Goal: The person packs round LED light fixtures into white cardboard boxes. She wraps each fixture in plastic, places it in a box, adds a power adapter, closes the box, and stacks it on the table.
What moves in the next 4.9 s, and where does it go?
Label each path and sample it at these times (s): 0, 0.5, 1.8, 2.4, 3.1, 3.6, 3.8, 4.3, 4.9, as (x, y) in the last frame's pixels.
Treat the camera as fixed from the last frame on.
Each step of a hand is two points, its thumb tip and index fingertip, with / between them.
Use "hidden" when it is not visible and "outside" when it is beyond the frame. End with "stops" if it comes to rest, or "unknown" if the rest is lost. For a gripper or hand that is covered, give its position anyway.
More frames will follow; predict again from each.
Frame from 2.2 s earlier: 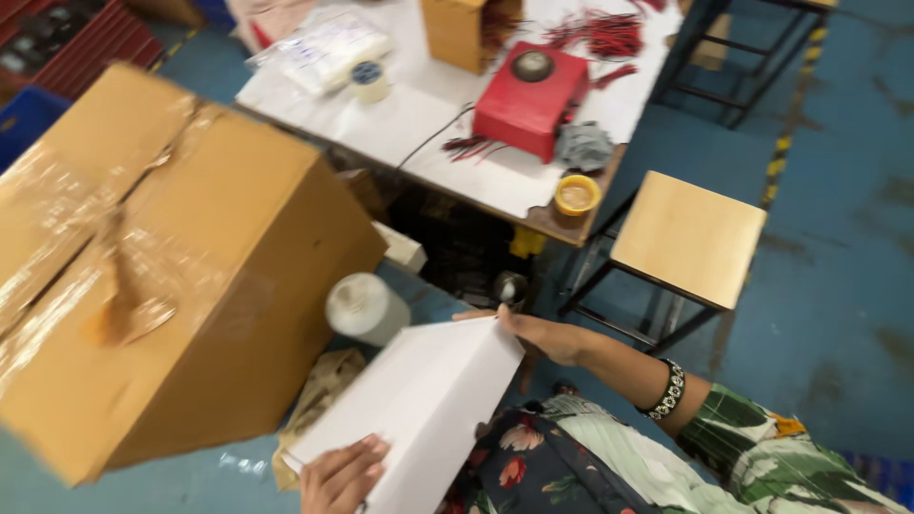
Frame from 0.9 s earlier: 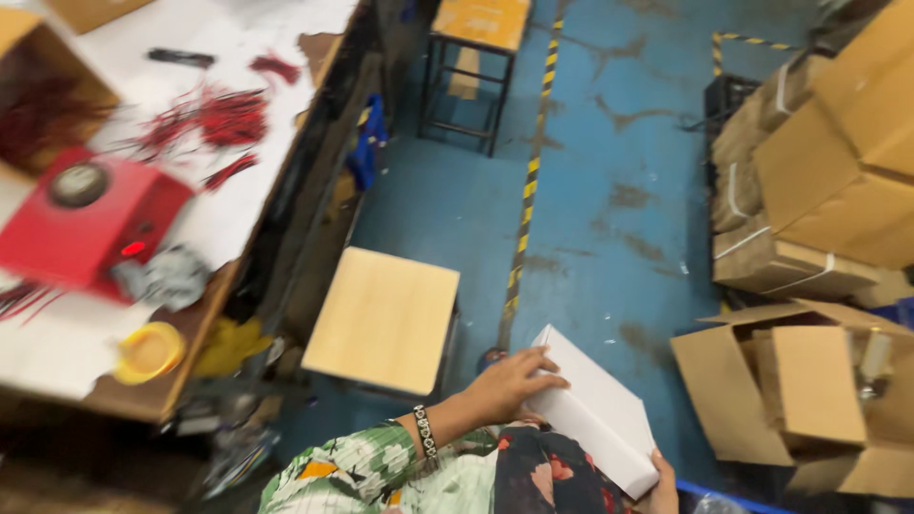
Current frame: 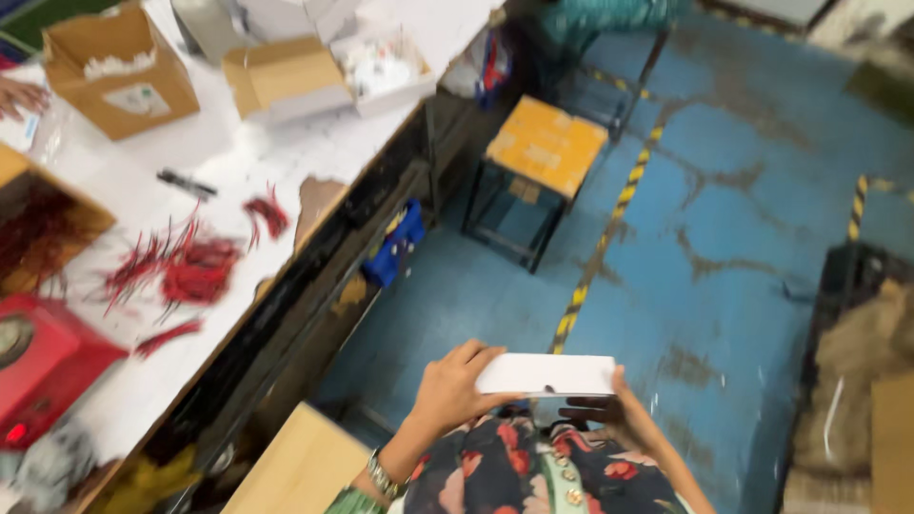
white cardboard box: (547, 376) (489, 251) (350, 96) (324, 129) (314, 163) (253, 187) (243, 189) stops
left hand: (518, 396)/(499, 351) (479, 239)/(452, 214) (269, 49)/(266, 41) unknown
right hand: (621, 369)/(579, 376) (539, 186)/(505, 216) (388, 64)/(376, 65) (388, 99)/(368, 88) (358, 120)/(344, 119) (322, 124)/(318, 127) (385, 125)/(381, 132) (433, 106)/(434, 102) (408, 75)/(402, 53)

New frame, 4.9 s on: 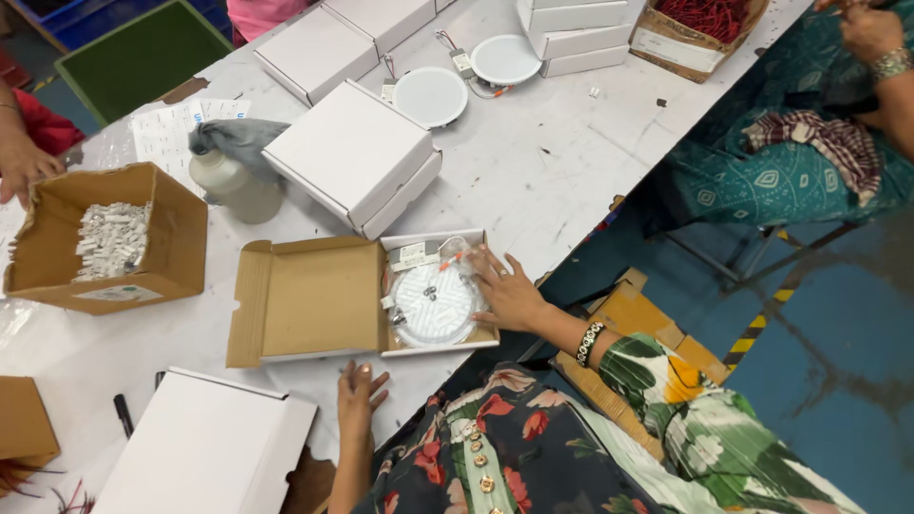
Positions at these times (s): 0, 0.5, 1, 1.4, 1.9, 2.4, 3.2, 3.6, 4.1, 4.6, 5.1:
white cardboard box: (377, 296) (384, 289) (385, 285) (390, 314) (374, 311) (379, 332) (384, 334) (383, 331) (378, 333) (369, 336) (374, 329)
left hand: (366, 371)/(354, 364) (311, 355)/(317, 350) (356, 339)/(319, 339) (389, 403)/(327, 380) (380, 395)/(348, 379) (409, 409)/(386, 398) (404, 401)/(394, 401) (406, 398)/(397, 397) (405, 407)/(362, 404) (397, 412)/(367, 374) (381, 387)/(343, 388)
right hand: (475, 319)/(476, 275) (510, 300)/(481, 275) (476, 304)/(472, 296) (444, 351)/(434, 334) (458, 304)/(465, 268) (478, 327)/(463, 313) (469, 303)/(471, 302) (470, 306)/(473, 305) (469, 318)/(463, 294) (462, 323)/(433, 295) (456, 315)/(438, 287)

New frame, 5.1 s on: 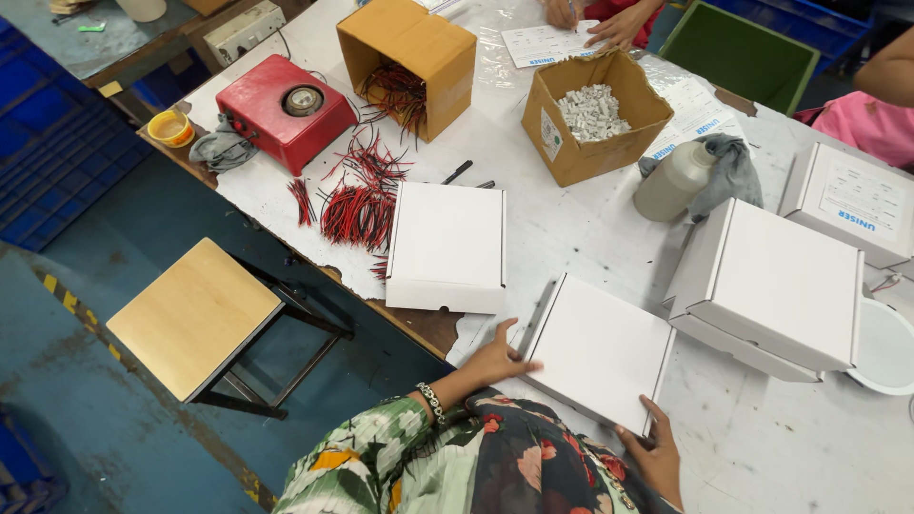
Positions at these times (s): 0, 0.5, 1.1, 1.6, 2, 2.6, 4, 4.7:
white cardboard box: (600, 351) (589, 366) (597, 399) (661, 419) (656, 437) (672, 447) (681, 463) (676, 458)
left hand: (535, 367)/(521, 329) (537, 371)/(514, 355) (533, 400)/(527, 391) (604, 435)/(592, 463) (586, 458)/(587, 467) (558, 404)/(562, 410) (542, 379)/(545, 377) (532, 378)/(536, 376)
right hand: (625, 428)/(646, 400) (618, 418)/(625, 427) (643, 465)/(645, 454) (660, 483)/(661, 489) (640, 476)/(647, 480) (658, 485)/(649, 487) (669, 493)/(656, 502) (668, 490)/(655, 497)

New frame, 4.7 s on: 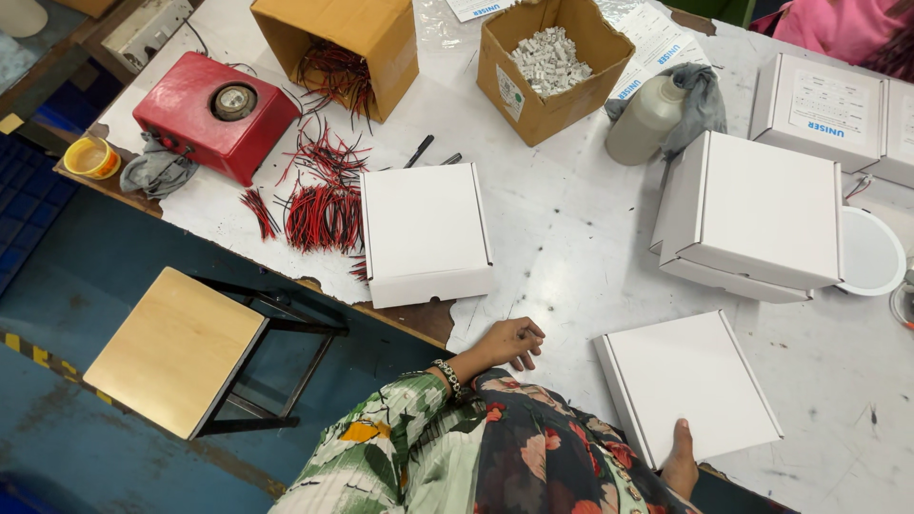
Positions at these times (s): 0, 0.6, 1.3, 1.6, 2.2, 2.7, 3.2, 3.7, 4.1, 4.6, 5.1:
white cardboard box: (424, 233) (424, 233) (424, 233) (424, 233) (424, 233) (424, 233) (423, 232) (486, 248) (504, 247) (559, 280) (566, 295)
white cardboard box: (687, 388) (690, 390) (666, 369) (771, 420) outside outside hidden hidden hidden hidden hidden
left hand: (536, 342)/(540, 339) (541, 343)/(544, 340) (535, 337)/(540, 335) (538, 330)/(540, 329) (541, 329)/(537, 328) (547, 325)/(544, 322) (393, 235)/(365, 229) (445, 277)/(413, 247) (474, 278)/(450, 242) (487, 328)/(504, 297) (537, 246)/(536, 235)
right hand: (684, 420)/(672, 427) (687, 427)/(673, 434) (693, 420)/(676, 424) (781, 467)/(757, 470) outside (898, 306)/(893, 305) (691, 362)/(684, 357) (581, 317)/(583, 309) (565, 297)/(569, 292) (648, 344)/(629, 347) (561, 341)/(561, 327)

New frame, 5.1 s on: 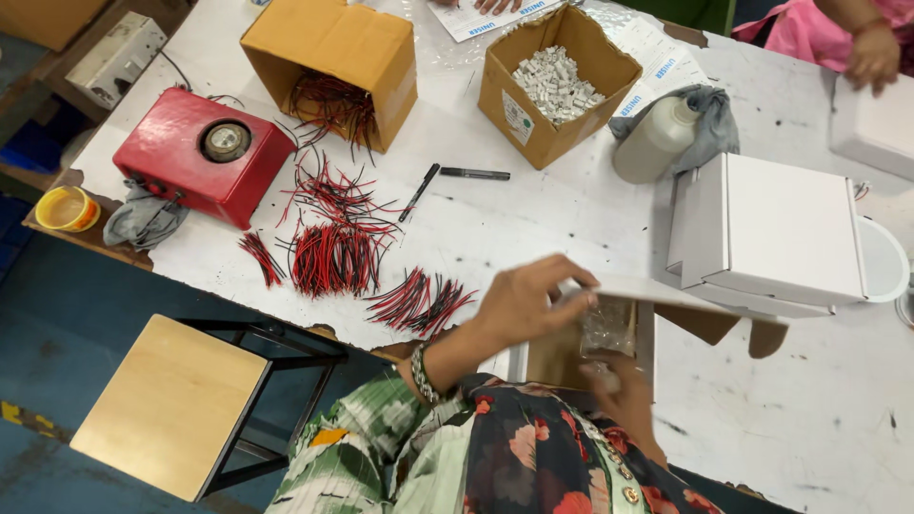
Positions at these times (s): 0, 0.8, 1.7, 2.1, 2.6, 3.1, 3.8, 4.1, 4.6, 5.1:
white cardboard box: (607, 336) (562, 269) (580, 253) stops
round LED light with adapter: (878, 260) (878, 260) (878, 260) (878, 260) (874, 256) (825, 289) (720, 359) (749, 326) (757, 334) (700, 347)
clear plastic bag: (608, 328) (589, 302) (638, 333) (616, 276) (581, 320) (560, 302) (644, 259) (627, 269) (620, 271) (667, 288)
left hand: (585, 297)/(581, 284) (475, 168)/(446, 154) (613, 275)/(607, 288) (567, 263)/(560, 271) (616, 374)/(608, 362) (596, 341)/(590, 331) (664, 280)/(662, 252) (698, 330)/(702, 299) (714, 352)/(734, 315) (726, 362)/(762, 350)
right hand: (599, 377)/(596, 361) (588, 354)/(606, 318) (692, 321)/(682, 329) (913, 322)/(893, 324) (851, 242)/(847, 252) (819, 313)/(818, 310) (771, 347)/(760, 320) (751, 346)/(778, 326) (777, 356)/(764, 330) (731, 371)/(721, 340)

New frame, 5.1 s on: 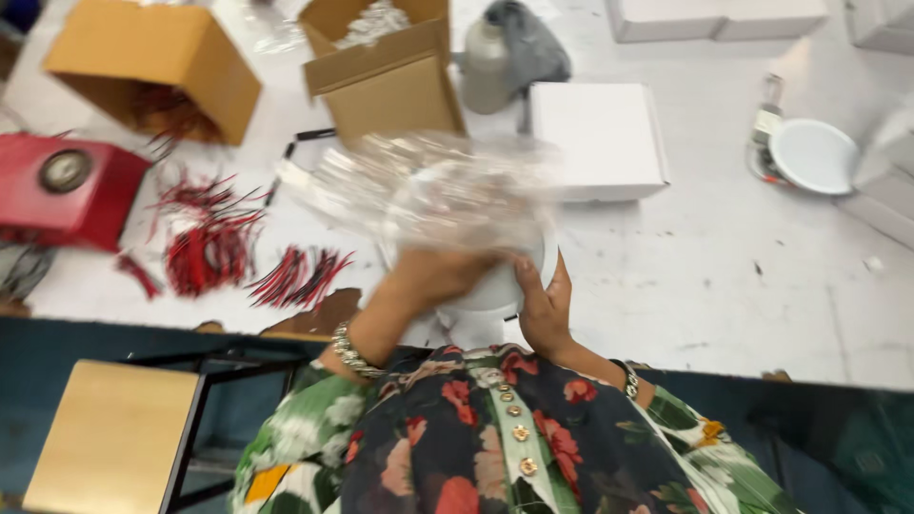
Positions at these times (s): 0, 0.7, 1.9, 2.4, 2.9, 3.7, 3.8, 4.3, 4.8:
round LED light with adapter: (468, 240) (510, 235) (530, 298) (497, 309) (499, 313) (505, 315) (510, 317) (523, 312) (475, 267)
clear plastic bag: (428, 193) (481, 248) (517, 153) (485, 171) (462, 198) (471, 208) (468, 213) (482, 272) (456, 216)
left hand: (503, 250)/(524, 229) (528, 274)/(553, 240) (436, 220)/(437, 205) (462, 255)/(458, 230) (426, 264)/(416, 246) (439, 291)/(447, 276) (436, 296)/(443, 283) (479, 382)/(492, 371) (443, 286)/(418, 256)
right hand: (530, 260)/(530, 236) (537, 262)/(588, 208) (578, 259)/(576, 236) (545, 268)/(542, 244) (544, 280)/(542, 258) (547, 290)/(546, 273) (551, 292)/(553, 277) (574, 299)/(578, 286) (552, 269)/(555, 255)

